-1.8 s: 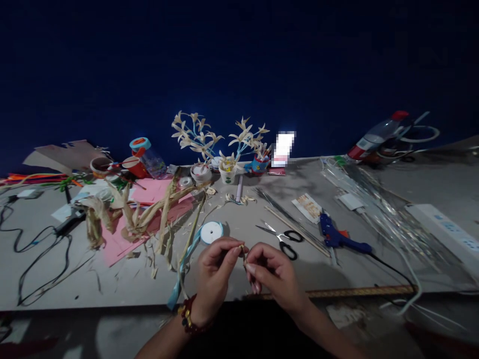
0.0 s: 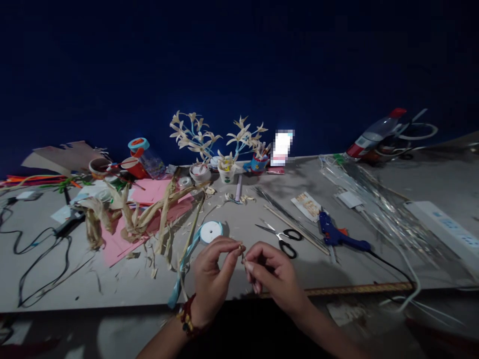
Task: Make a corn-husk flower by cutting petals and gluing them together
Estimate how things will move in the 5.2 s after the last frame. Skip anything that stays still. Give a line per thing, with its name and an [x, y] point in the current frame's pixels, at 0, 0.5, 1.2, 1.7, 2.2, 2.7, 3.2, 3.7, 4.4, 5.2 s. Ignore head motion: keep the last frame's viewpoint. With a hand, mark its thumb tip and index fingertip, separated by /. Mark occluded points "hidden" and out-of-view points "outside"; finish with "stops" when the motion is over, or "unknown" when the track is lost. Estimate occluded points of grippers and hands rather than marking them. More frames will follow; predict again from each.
thin flower stem with corn-husk bud: [243, 253] [243, 253] [244, 251] [245, 253] [255, 268] [260, 267] [262, 269] [262, 270] [260, 268] [246, 250]
left hand: [237, 250]/[241, 247] [241, 249]/[239, 251] [244, 249]/[242, 252] [247, 250]/[244, 255] [259, 270]/[254, 272] [262, 270]/[258, 274] [262, 267]/[260, 274] [261, 275]/[261, 274] [262, 268]/[262, 272] [251, 250]/[246, 255]
right hand: [245, 262]/[248, 266] [243, 259]/[247, 268] [244, 257]/[248, 265] [248, 257]/[250, 260] [255, 266]/[253, 266] [260, 265]/[261, 269] [263, 266]/[261, 269] [265, 268]/[261, 270] [261, 265]/[263, 266] [324, 238]/[320, 229]

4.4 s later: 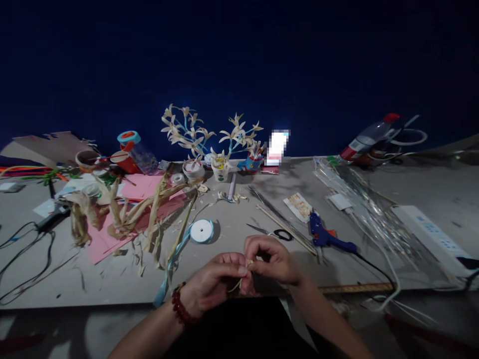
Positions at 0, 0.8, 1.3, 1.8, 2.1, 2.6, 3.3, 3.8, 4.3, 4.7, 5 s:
thin flower stem with corn-husk bud: [246, 269] [234, 251] [232, 248] [235, 246] [235, 245] [234, 247] [236, 241] [235, 243] stops
blue hot glue gun: [322, 235] [322, 235] [322, 231] [339, 220] [340, 224] [361, 219] [282, 272] [280, 274] stops
small glue-stained paper card: [299, 206] [299, 206] [299, 206] [311, 199] [303, 206] stops
left hand: [248, 270]/[248, 274] [238, 250]/[234, 256] [234, 246]/[230, 254] [236, 247]/[233, 255] [236, 245]/[233, 253] [236, 247]/[233, 252] [238, 242]/[235, 247] [238, 243]/[234, 249] stops
right hand: [247, 267]/[249, 267] [313, 240]/[309, 231] [335, 246]/[325, 231] [338, 226]/[329, 225] [332, 230]/[329, 224] [350, 216]/[339, 224] [274, 273]/[274, 272] [272, 279]/[277, 280] stops

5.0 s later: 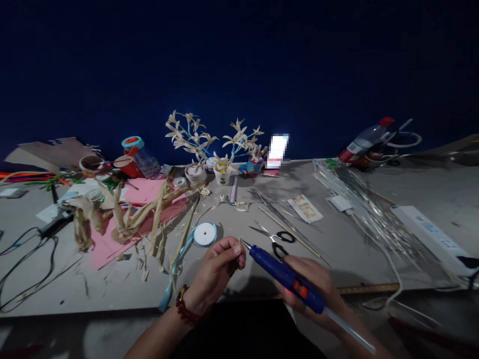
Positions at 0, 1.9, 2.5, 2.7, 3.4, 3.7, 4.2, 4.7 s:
blue hot glue gun: [287, 277] [326, 231] stops
right hand: [278, 277]/[284, 283] [340, 239]/[331, 231] [250, 253]/[249, 251] [248, 248]/[248, 250] [248, 244]/[249, 250] [247, 245]/[248, 251] [245, 244]/[246, 250] [245, 242]/[246, 247]

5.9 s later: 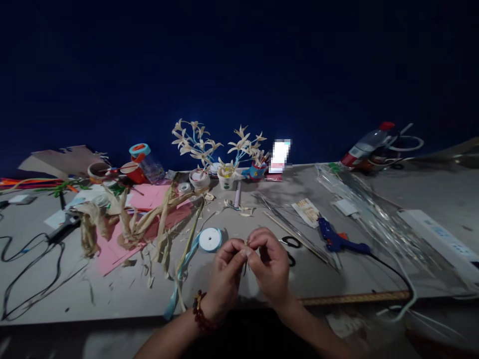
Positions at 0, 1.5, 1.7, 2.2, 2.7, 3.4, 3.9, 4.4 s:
thin flower stem with corn-husk bud: [247, 249] [235, 246] [228, 245] [231, 247] [239, 248] [249, 255] stops
blue hot glue gun: [333, 239] [333, 239] [335, 237] [337, 237] [376, 224] [310, 285] [306, 285] hidden
left hand: [249, 249]/[245, 253] [236, 248]/[233, 254] [230, 247]/[226, 253] [235, 248]/[231, 256] [243, 250]/[239, 258] [252, 257]/[248, 263] stops
right hand: [248, 246]/[252, 253] [284, 236]/[281, 238] [343, 243]/[337, 230] [352, 250]/[335, 234] [356, 225]/[346, 234] [293, 290]/[290, 278] [292, 291]/[295, 286] unknown

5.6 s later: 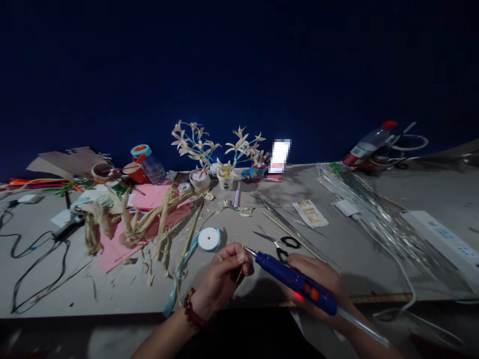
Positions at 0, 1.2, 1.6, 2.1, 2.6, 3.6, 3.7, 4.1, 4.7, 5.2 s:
thin flower stem with corn-husk bud: [243, 253] [225, 248] [217, 247] [216, 244] [224, 242] [245, 257] stops
blue hot glue gun: [296, 282] [331, 238] [332, 245] stops
corn-husk petal: hidden [249, 209] [244, 211] [239, 215] [225, 235] [244, 258] [242, 256] [240, 255] [237, 254] [235, 257]
left hand: [247, 254]/[243, 263] [228, 250]/[224, 260] [219, 250]/[216, 260] [218, 248]/[215, 257] [226, 244]/[224, 247] [248, 258]/[246, 263] [248, 256]/[245, 263] [248, 257]/[244, 264] stops
right hand: [287, 288]/[291, 285] [328, 233]/[325, 227] [245, 215]/[249, 216] [246, 216]/[248, 219] [251, 235]/[249, 241] [256, 253]/[257, 257] stops

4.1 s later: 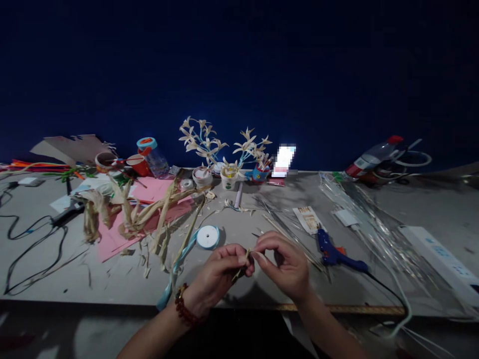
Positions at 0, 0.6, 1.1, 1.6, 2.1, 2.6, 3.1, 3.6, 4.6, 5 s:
thin flower stem with corn-husk bud: [247, 256] [247, 256] [246, 258] [246, 259] [245, 259] [245, 256] [243, 256] [244, 257] [236, 244] [240, 245]
corn-husk petal: [251, 252] [249, 251] [246, 254] [246, 258] [249, 257] [254, 254] [253, 252] [256, 258] [249, 235] [255, 234]
left hand: [250, 258]/[245, 264] [250, 259]/[246, 265] [249, 260]/[244, 266] [248, 263]/[245, 268] [247, 259]/[244, 262] [245, 256]/[245, 257] [246, 255]/[242, 256] [248, 259]/[243, 260] [239, 243]/[236, 247] [242, 245]/[238, 247]
right hand: [255, 250]/[255, 254] [255, 249]/[256, 254] [255, 251]/[256, 257] [253, 253]/[254, 246] [253, 255]/[253, 251] [251, 256]/[249, 255] [252, 253]/[250, 254] [252, 254]/[251, 257] [267, 252]/[259, 250] [244, 255]/[242, 252]

